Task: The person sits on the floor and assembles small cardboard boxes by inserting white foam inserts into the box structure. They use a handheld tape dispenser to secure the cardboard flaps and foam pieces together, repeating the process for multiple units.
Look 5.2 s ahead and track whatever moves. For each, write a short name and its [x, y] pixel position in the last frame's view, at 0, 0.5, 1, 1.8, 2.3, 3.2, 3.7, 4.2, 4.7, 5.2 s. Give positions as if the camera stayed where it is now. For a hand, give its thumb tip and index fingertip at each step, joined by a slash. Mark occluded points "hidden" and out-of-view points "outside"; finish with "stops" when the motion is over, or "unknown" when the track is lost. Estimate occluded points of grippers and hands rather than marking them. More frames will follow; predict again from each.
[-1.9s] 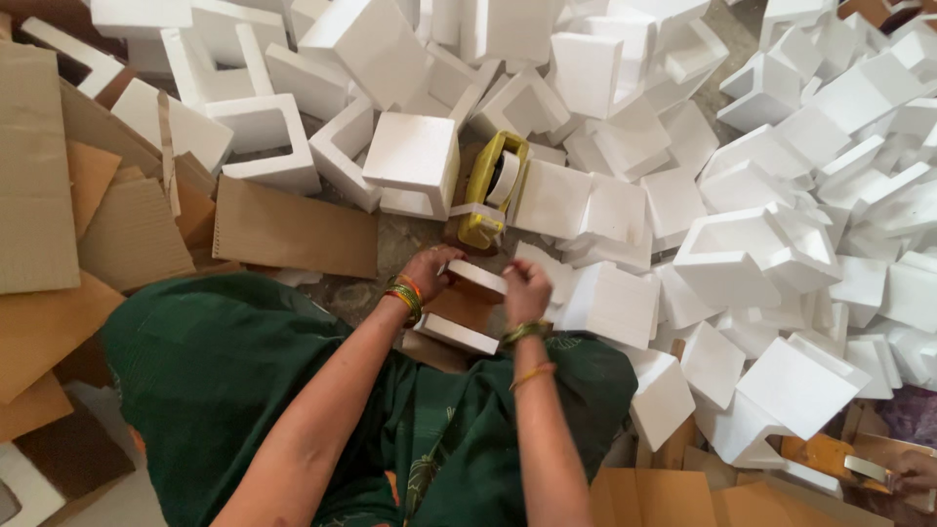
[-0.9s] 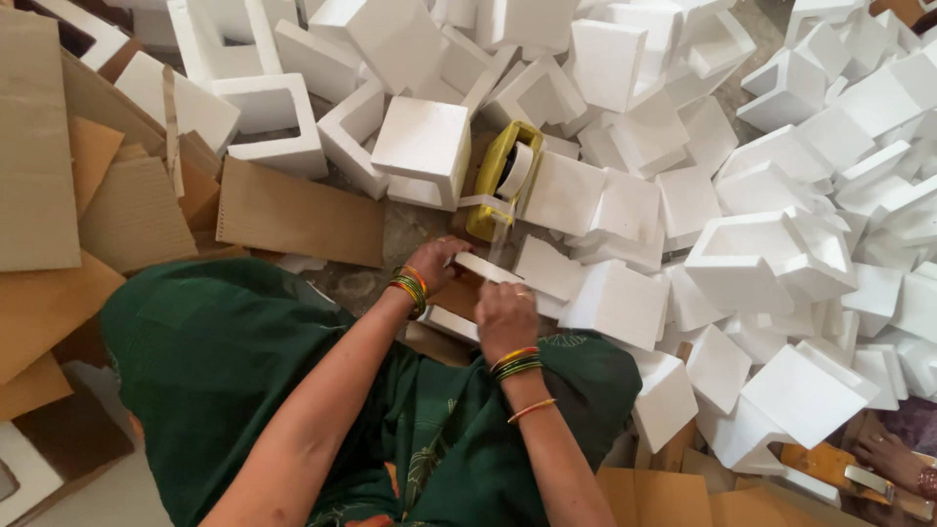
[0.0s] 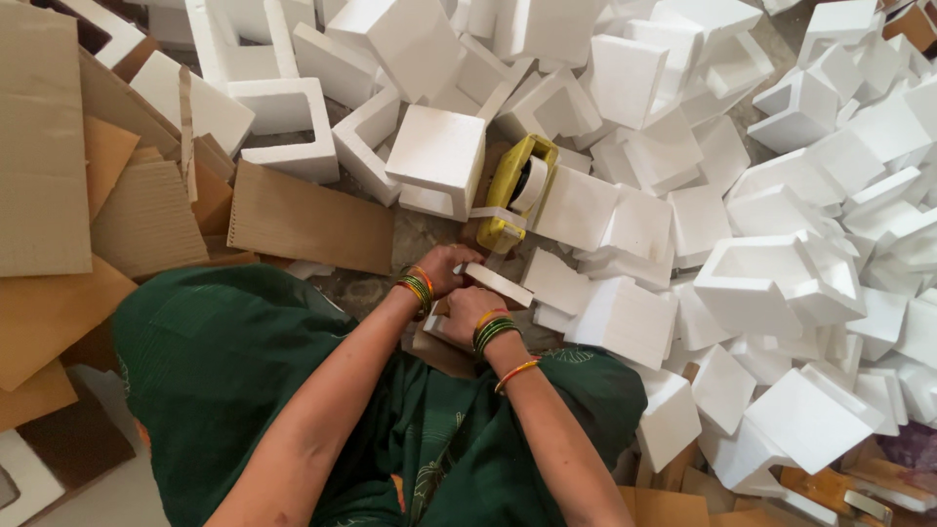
white foam channel lined with brown cardboard: [474, 299] [473, 303] [476, 306] [473, 313] [473, 327] [478, 300] [456, 306] [462, 321] [464, 318] [467, 311]
left hand: [468, 281]/[479, 260] [463, 284]/[480, 262] [467, 297]/[483, 265] [470, 290]/[476, 265] [473, 299]/[468, 263] [454, 284]/[455, 267] [486, 296]/[506, 251] [484, 306]/[494, 287] [464, 293]/[471, 257] [467, 290]/[465, 265]
right hand: [447, 322]/[460, 319] [452, 318]/[458, 307] [449, 313]/[460, 319] [490, 302]/[486, 298] [476, 274]/[485, 271] [498, 313]/[533, 278] [494, 309]/[506, 292] [493, 293]/[504, 271] [476, 298]/[488, 272] [477, 293]/[499, 271]

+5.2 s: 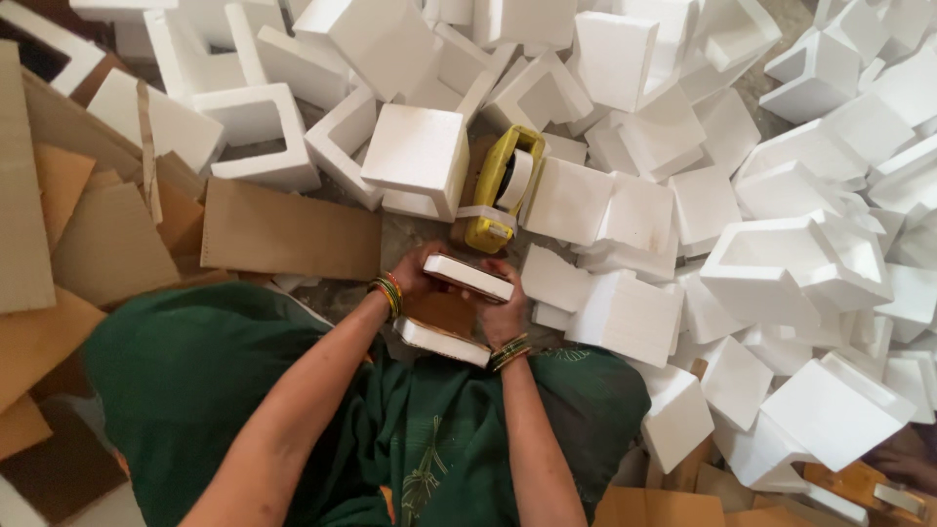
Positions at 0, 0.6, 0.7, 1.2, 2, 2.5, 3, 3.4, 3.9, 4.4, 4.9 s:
white foam channel lined with brown cardboard: [454, 309] [457, 305] [456, 306] [455, 313] [450, 308] [452, 316] [458, 315] [479, 315] [467, 309] stops
left hand: [454, 287]/[450, 261] [465, 282]/[458, 247] [458, 280]/[456, 252] [450, 284]/[472, 266] [465, 298]/[463, 263] [472, 300]/[458, 265] [462, 294]/[461, 264] [466, 287]/[475, 258] [446, 282]/[457, 257] [443, 281]/[457, 256] [454, 288]/[458, 259]
right hand: [462, 291]/[484, 266] [465, 285]/[483, 265] [463, 284]/[480, 267] [511, 234]/[509, 225] [461, 298]/[460, 301] [489, 258]/[486, 259] [490, 279]/[477, 277] [499, 298]/[505, 277] [517, 224]/[514, 223] [453, 313]/[450, 317] [461, 308]/[459, 300]

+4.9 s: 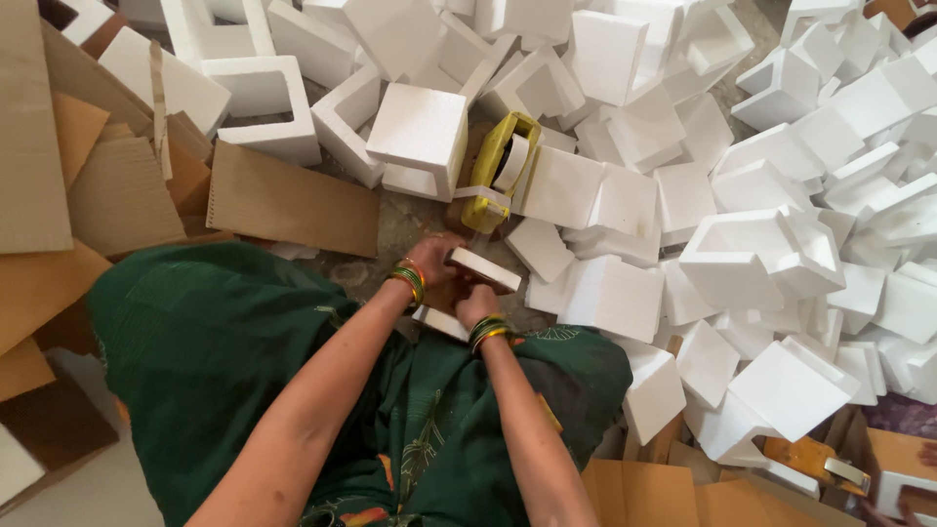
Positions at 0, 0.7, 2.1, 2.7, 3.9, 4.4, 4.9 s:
white foam channel lined with brown cardboard: [466, 291] [465, 300] [454, 264] [472, 271] [461, 306] [468, 292] [472, 304]
left hand: [458, 271]/[464, 244] [463, 278]/[463, 237] [430, 281]/[396, 256] [443, 281]/[436, 269] [427, 325]/[411, 284] stops
right hand: [464, 290]/[462, 283] [478, 262]/[484, 265] [420, 344]/[420, 334] [450, 325]/[448, 318] [474, 236]/[466, 242] [481, 227]/[479, 235] [474, 230]/[472, 239]

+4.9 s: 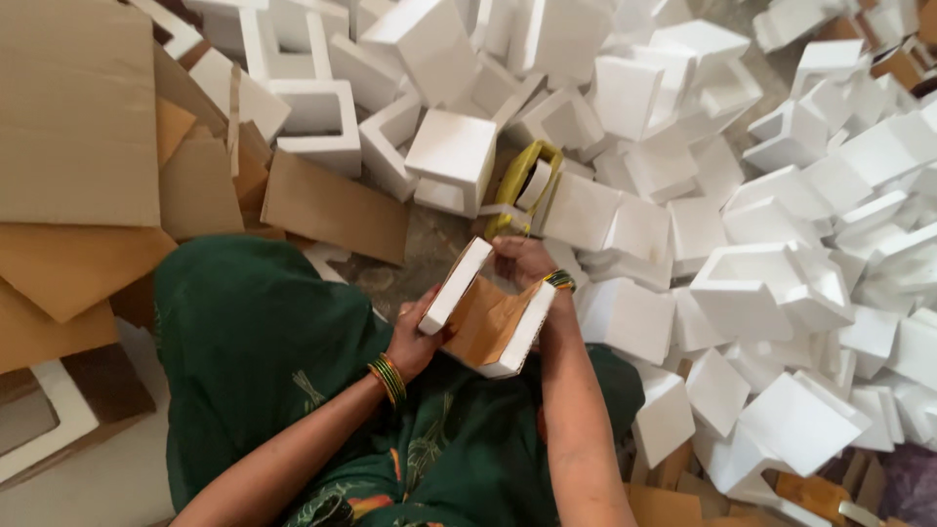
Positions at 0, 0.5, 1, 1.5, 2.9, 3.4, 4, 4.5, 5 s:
white foam channel lined with brown cardboard: [486, 315] [498, 374] [467, 442] [482, 458] hidden hidden hidden hidden hidden
large orange-brown cardboard sheet with a slit: [662, 509] [662, 509] [662, 509] [662, 509] outside [783, 456] [633, 368] [585, 364] [487, 278]
left hand: [449, 331]/[436, 292] [457, 359]/[476, 321] [447, 411]/[482, 448] [460, 424]/[494, 463] [409, 266]/[392, 233] [433, 298]/[434, 274] [525, 381]/[554, 347] [510, 350]/[516, 346] [489, 337]/[492, 334]
right hand: [491, 246]/[489, 255] [541, 257]/[528, 268] [480, 387]/[480, 373] [480, 368]/[471, 362] outside [813, 451]/[805, 430] [762, 271]/[734, 257] [681, 306]/[664, 288] [589, 346]/[601, 316]

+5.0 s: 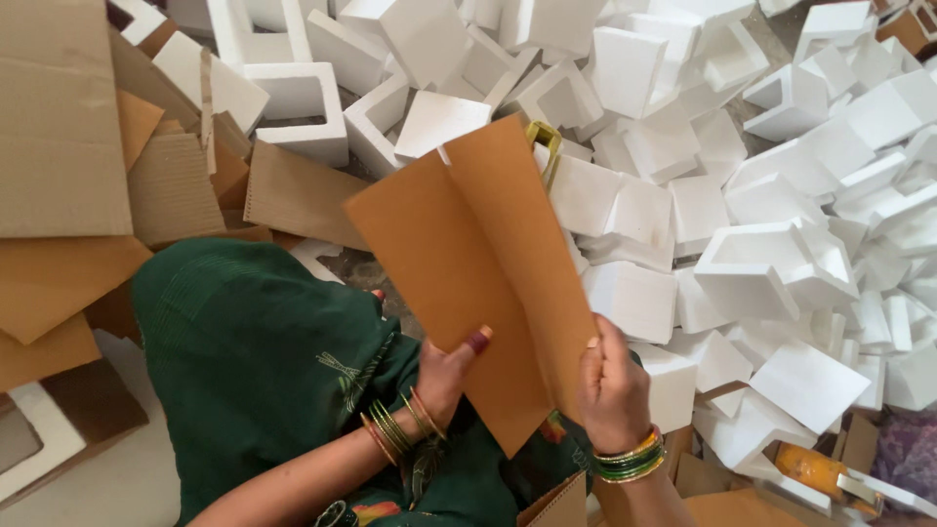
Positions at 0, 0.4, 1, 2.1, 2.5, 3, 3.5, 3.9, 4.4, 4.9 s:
large orange-brown cardboard sheet with a slit: [483, 278] [580, 293] [249, 149] hidden hidden hidden hidden hidden hidden hidden
white U-shaped foam channel: [439, 123] [439, 123] [439, 123] [474, 282] [547, 286] [496, 274] [468, 272] [471, 277] [450, 295] [447, 292]
brown cardboard strip: [307, 195] [307, 195] [307, 195] [270, 201] [433, 236] [421, 265] [458, 282] [513, 278] [497, 278] [495, 274]
left hand: [484, 334]/[487, 331] [468, 362]/[475, 356] [227, 194]/[245, 196] [374, 234]/[391, 216] [373, 226]/[387, 238] [399, 280]/[402, 276] [423, 307]/[423, 281] [439, 279]/[451, 263] [426, 322]/[426, 323] [425, 323]/[425, 324]
right hand: [589, 344]/[601, 312] [627, 394]/[624, 361] [665, 451]/[664, 429] [511, 312]/[493, 293] [562, 297]/[565, 293] [499, 308]/[510, 307] [466, 304]/[482, 304] [469, 302]/[484, 300] [489, 310]/[492, 299] [506, 281]/[518, 278]

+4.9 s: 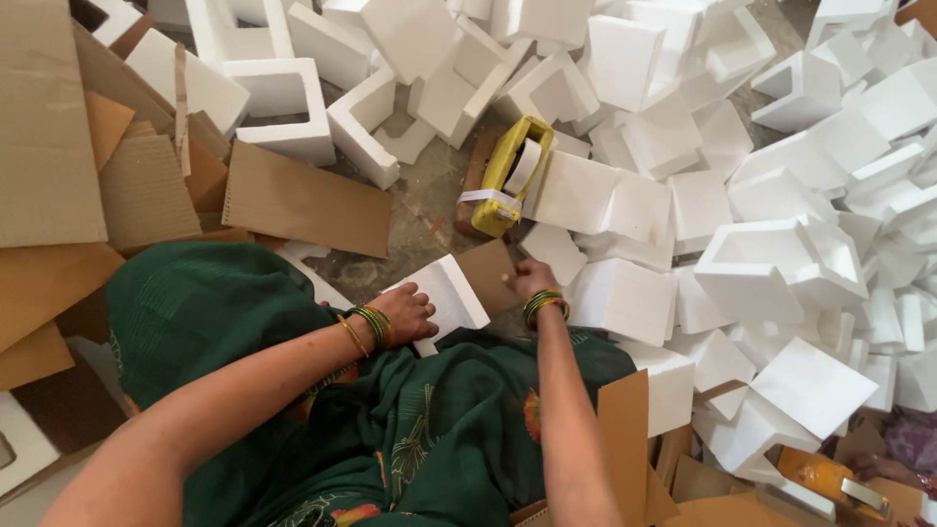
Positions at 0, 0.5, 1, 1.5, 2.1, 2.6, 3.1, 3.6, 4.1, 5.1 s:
white U-shaped foam channel: [436, 300] [454, 267] [460, 254] [464, 257] [441, 246] [443, 224] [443, 224] [443, 224] [452, 238] [467, 262]
brown cardboard strip: [488, 275] [480, 239] hidden hidden hidden hidden hidden hidden [439, 327] [439, 327]
brown cardboard strip: [307, 201] [307, 201] [307, 201] [299, 194] [484, 254] [486, 247] [487, 248] [485, 248] [477, 253] [466, 260]
left hand: [418, 330]/[419, 331] [467, 303]/[468, 297] [470, 297]/[464, 284] [480, 311]/[466, 286] [458, 290]/[456, 288] [445, 281]/[456, 260] [459, 243]/[454, 247] [456, 241]/[458, 241] [448, 250]/[451, 249] [447, 248]/[433, 244]
right hand: [502, 279]/[514, 275] [472, 245]/[483, 237] [477, 243]/[483, 226] [327, 235]/[321, 198] [498, 259]/[503, 257] [491, 252]/[505, 259] [490, 249]/[505, 254] [493, 246]/[500, 255] [485, 257]/[494, 274] [476, 262]/[487, 273]

